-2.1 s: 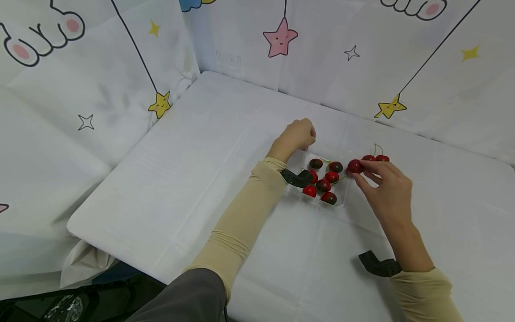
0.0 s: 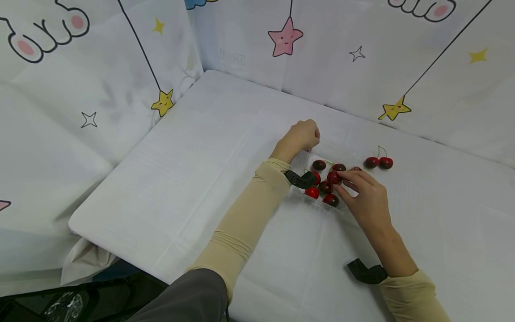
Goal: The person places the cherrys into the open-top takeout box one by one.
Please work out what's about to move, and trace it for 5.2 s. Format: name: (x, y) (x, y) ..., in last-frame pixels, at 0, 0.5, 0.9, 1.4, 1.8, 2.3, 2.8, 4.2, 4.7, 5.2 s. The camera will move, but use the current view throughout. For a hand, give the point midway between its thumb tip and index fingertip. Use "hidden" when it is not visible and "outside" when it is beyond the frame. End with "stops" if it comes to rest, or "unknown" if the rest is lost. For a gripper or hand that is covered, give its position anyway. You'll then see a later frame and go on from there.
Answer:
dark red cherry: (334, 178) (322, 172) stops
right hand: (339, 181) (339, 181) (350, 177) (370, 171) (371, 173) (367, 174) stops

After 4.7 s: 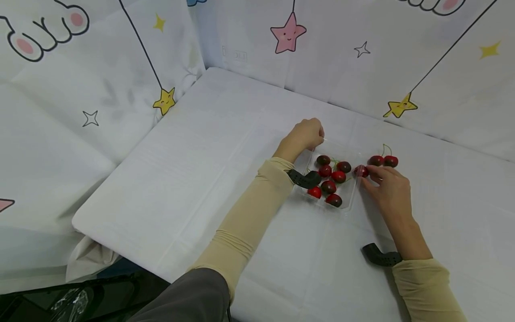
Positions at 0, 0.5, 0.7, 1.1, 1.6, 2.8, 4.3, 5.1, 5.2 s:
dark red cherry: (361, 172) (363, 171) (363, 171) (365, 171) (367, 170) (373, 166) (369, 164) (359, 166) (358, 167)
right hand: (368, 174) (369, 174) (368, 174) (369, 174) (371, 173) (379, 168) (375, 166) (364, 169) (362, 170)

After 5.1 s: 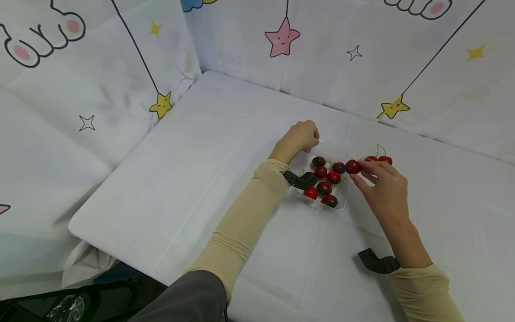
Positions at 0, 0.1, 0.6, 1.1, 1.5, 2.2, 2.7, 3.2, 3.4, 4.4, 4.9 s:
dark red cherry: (352, 166) (352, 167) (347, 169) (341, 173) (338, 174) (335, 176) (332, 179) (331, 183) (330, 183) (330, 186) (331, 187)
right hand: (358, 169) (356, 170) (353, 173) (347, 176) (344, 179) (340, 180) (338, 183) stops

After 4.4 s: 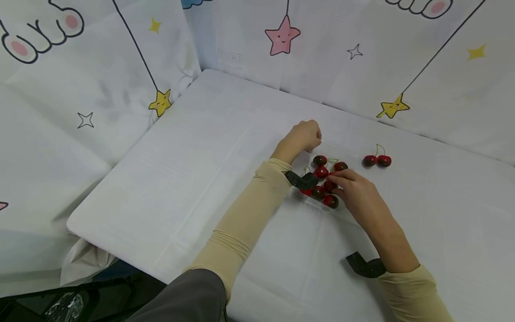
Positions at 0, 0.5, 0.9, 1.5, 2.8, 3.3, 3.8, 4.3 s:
right hand: (334, 186) (334, 184) (342, 179) (371, 168) (384, 160) (374, 162) (371, 161) (370, 164)

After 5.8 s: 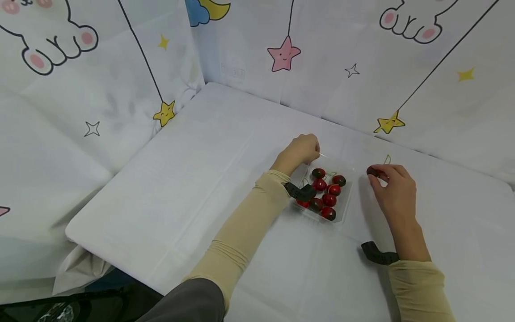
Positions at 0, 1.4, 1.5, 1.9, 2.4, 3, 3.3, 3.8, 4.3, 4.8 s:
pair of cherries joined by stems: (377, 173) (371, 165) (369, 165) (361, 166) (352, 168) (343, 171) (338, 173) (334, 176) stops
right hand: (376, 173) (372, 165) (370, 165) (362, 167) (351, 170) (343, 172) (338, 174) (334, 177) (333, 178) (332, 181)

